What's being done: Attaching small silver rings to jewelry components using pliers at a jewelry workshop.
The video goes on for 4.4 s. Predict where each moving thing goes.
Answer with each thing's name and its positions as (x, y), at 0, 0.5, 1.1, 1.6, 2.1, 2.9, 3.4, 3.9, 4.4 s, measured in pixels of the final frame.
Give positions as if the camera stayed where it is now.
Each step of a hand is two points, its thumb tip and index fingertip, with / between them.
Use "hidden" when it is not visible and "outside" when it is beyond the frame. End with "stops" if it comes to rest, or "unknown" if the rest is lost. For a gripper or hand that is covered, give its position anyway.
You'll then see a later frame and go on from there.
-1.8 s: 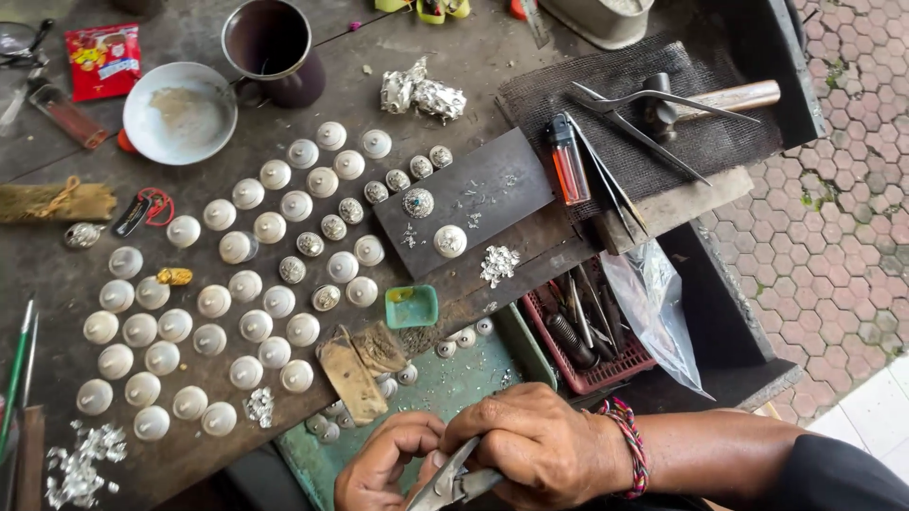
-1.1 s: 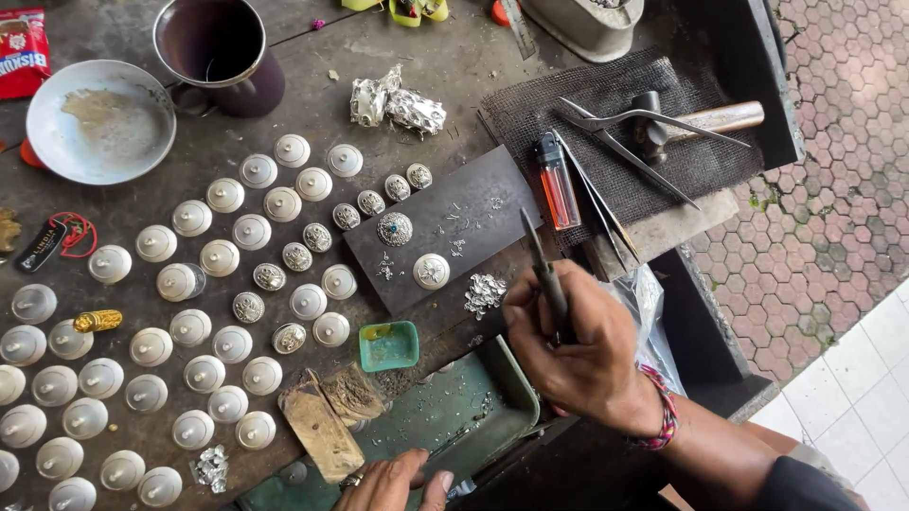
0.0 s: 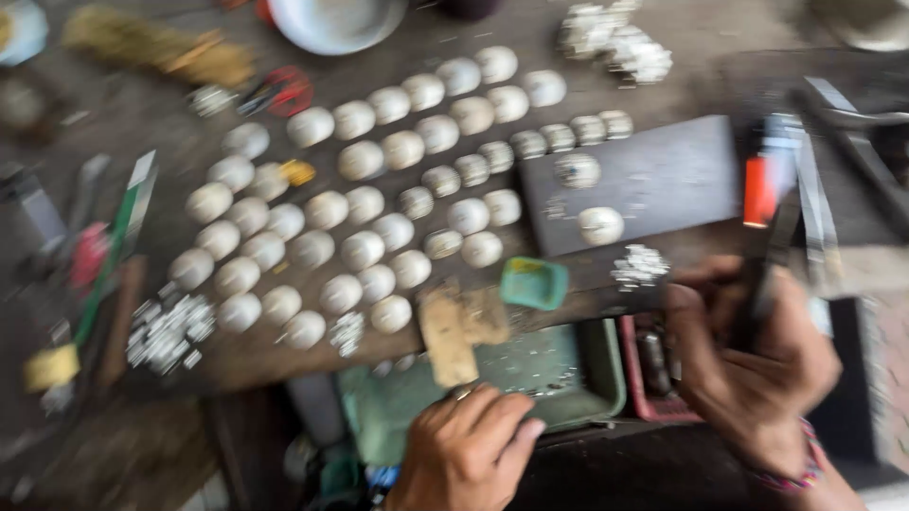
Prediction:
gray-handled pliers: (764, 277) (715, 318) (713, 318) (712, 312) (709, 308) (702, 304) (695, 305) (685, 307) (682, 305)
left hand: (536, 416)/(528, 407) (453, 415)/(450, 421) (320, 372)/(313, 371) (332, 364)/(332, 366) (305, 391)/(301, 376) (384, 421)/(351, 409) (342, 387)/(343, 385) (339, 380)/(356, 381) (330, 374)/(345, 382)
right hand: (687, 277)/(707, 278) (645, 304)/(660, 305) (646, 300)/(662, 305) (642, 303)/(663, 322) (640, 308)/(661, 318) (626, 307)/(670, 362) (625, 307)/(667, 360) (619, 311)/(659, 361) (617, 314)/(660, 358)

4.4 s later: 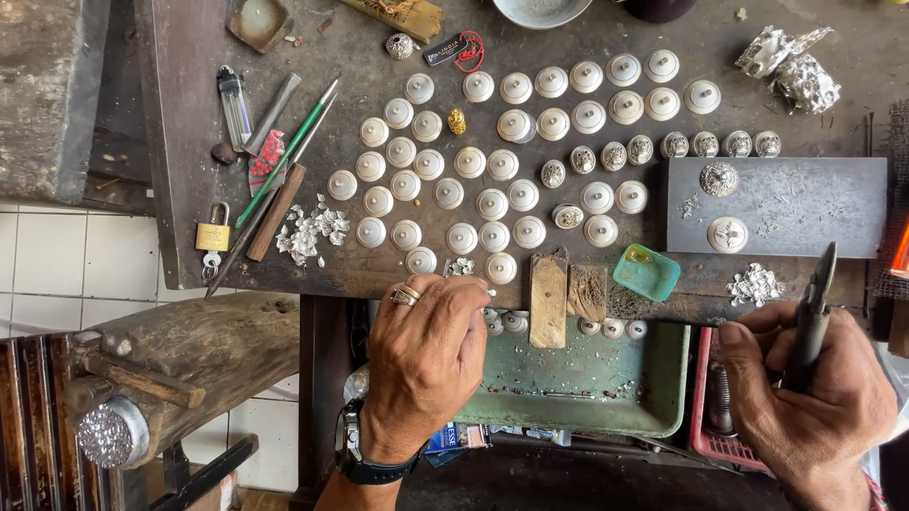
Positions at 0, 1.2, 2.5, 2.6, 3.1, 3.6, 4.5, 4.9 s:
gray-handled pliers: (811, 322) (786, 365) (736, 402) (720, 401) (692, 404) (693, 401) (606, 415) (606, 416)
tiny silver jewelry component: (491, 292) hidden (675, 409) (666, 408) (635, 400) (604, 391) (567, 373) (566, 373)
left hand: (468, 294)/(485, 302) (505, 327)/(497, 334) (683, 423)/(673, 419) (677, 418)/(669, 399) (641, 401)/(657, 403) (602, 391)/(595, 394) (561, 373)/(556, 384) (560, 371)/(555, 383)
right hand: (734, 319)/(773, 368) (712, 360)/(746, 385) (695, 412)/(736, 442) (689, 412)/(716, 431) (685, 425)/(716, 429) (710, 441)/(682, 436) (618, 449)/(597, 454) (614, 448)/(590, 439)

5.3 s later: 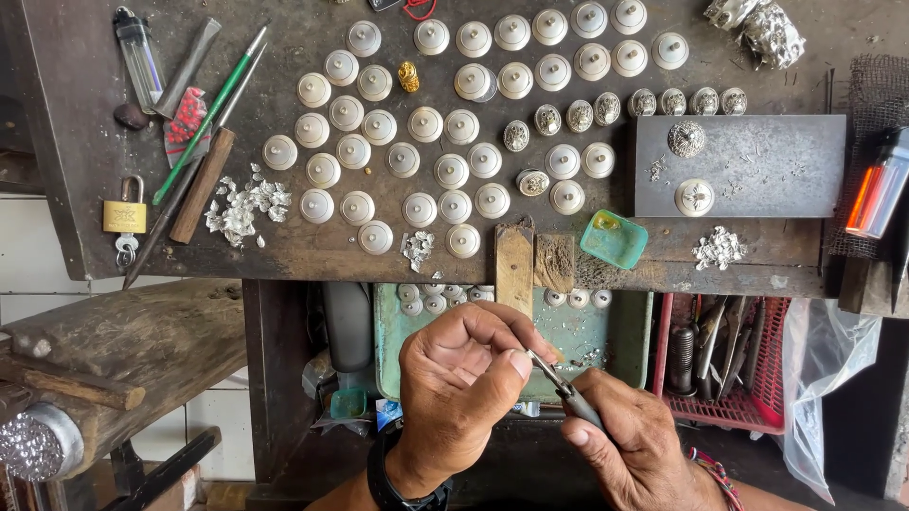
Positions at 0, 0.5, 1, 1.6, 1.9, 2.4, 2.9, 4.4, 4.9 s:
gray-handled pliers: (572, 397) (659, 398) (657, 364) (663, 412) (647, 400) (579, 398) (578, 396) (683, 399) (585, 398)
tiny silver jewelry component: (528, 353) (579, 384) (596, 389) (601, 388) (584, 386) (530, 360) (528, 359) (604, 395) (540, 366)
left hand: (524, 354)/(518, 365) (571, 386)/(567, 394) (585, 390)/(588, 395) (596, 384)/(598, 393) (577, 382)/(572, 388) (523, 356)/(518, 366) (522, 356)/(515, 366) (603, 392)/(598, 397) (532, 365)/(530, 373)
right hand: (577, 425)/(575, 427) (612, 405)/(637, 413) (608, 379)/(645, 364) (609, 400)/(669, 422) (610, 420)/(649, 437) (588, 431)/(554, 424) (585, 428)/(578, 433) (620, 401)/(661, 419) (595, 434)/(572, 438)

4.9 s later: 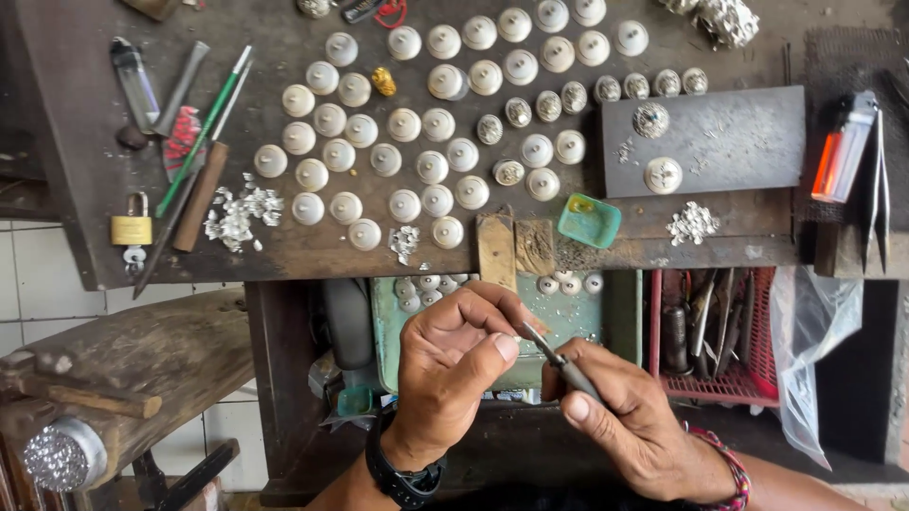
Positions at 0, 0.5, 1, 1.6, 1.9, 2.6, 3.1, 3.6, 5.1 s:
gray-handled pliers: (565, 369) (555, 375) (554, 374) (556, 372) (600, 377) (665, 375) (656, 381) (558, 378) (641, 401)
tiny silver jewelry component: (517, 339) (506, 331) (505, 332) (506, 329) (524, 343) (597, 368) (576, 368) (512, 337) hidden
left hand: (509, 338)/(508, 346) (499, 336)/(496, 343) (499, 333)/(498, 342) (500, 333)/(498, 341) (516, 342)/(520, 351) (592, 366)/(589, 367) (570, 364)/(569, 372) (502, 337)/(505, 349) (568, 371)/(569, 380)
right hand: (572, 399)/(557, 409) (557, 404)/(537, 403) (555, 400)/(544, 406) (555, 401)/(566, 409) (578, 401)/(588, 398) (613, 373)/(641, 384) (591, 381)/(637, 394) (565, 408)/(540, 408) (597, 394)/(666, 416)

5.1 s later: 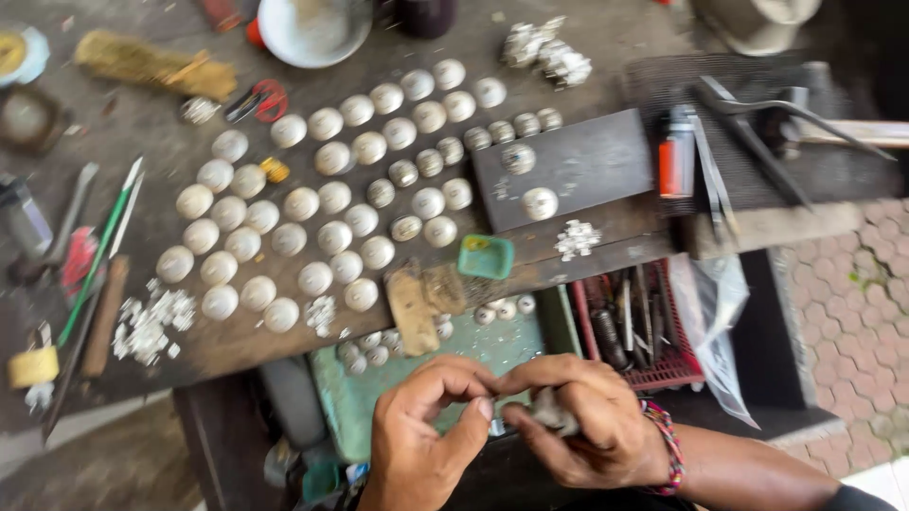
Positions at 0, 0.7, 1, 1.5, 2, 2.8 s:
gray-handled pliers: (548, 413) (632, 301) (643, 233) (648, 237) (646, 256) (636, 282)
left hand: (483, 400)/(487, 408) (515, 382)/(514, 363) (522, 372)/(515, 364) (531, 384)/(532, 377) (357, 351)/(345, 340) (390, 359)/(395, 358)
right hand: (511, 416)/(571, 421) (594, 287)/(609, 286) (617, 241)/(620, 238) (614, 247)/(639, 277) (593, 244)/(608, 247) (573, 295)/(614, 330)

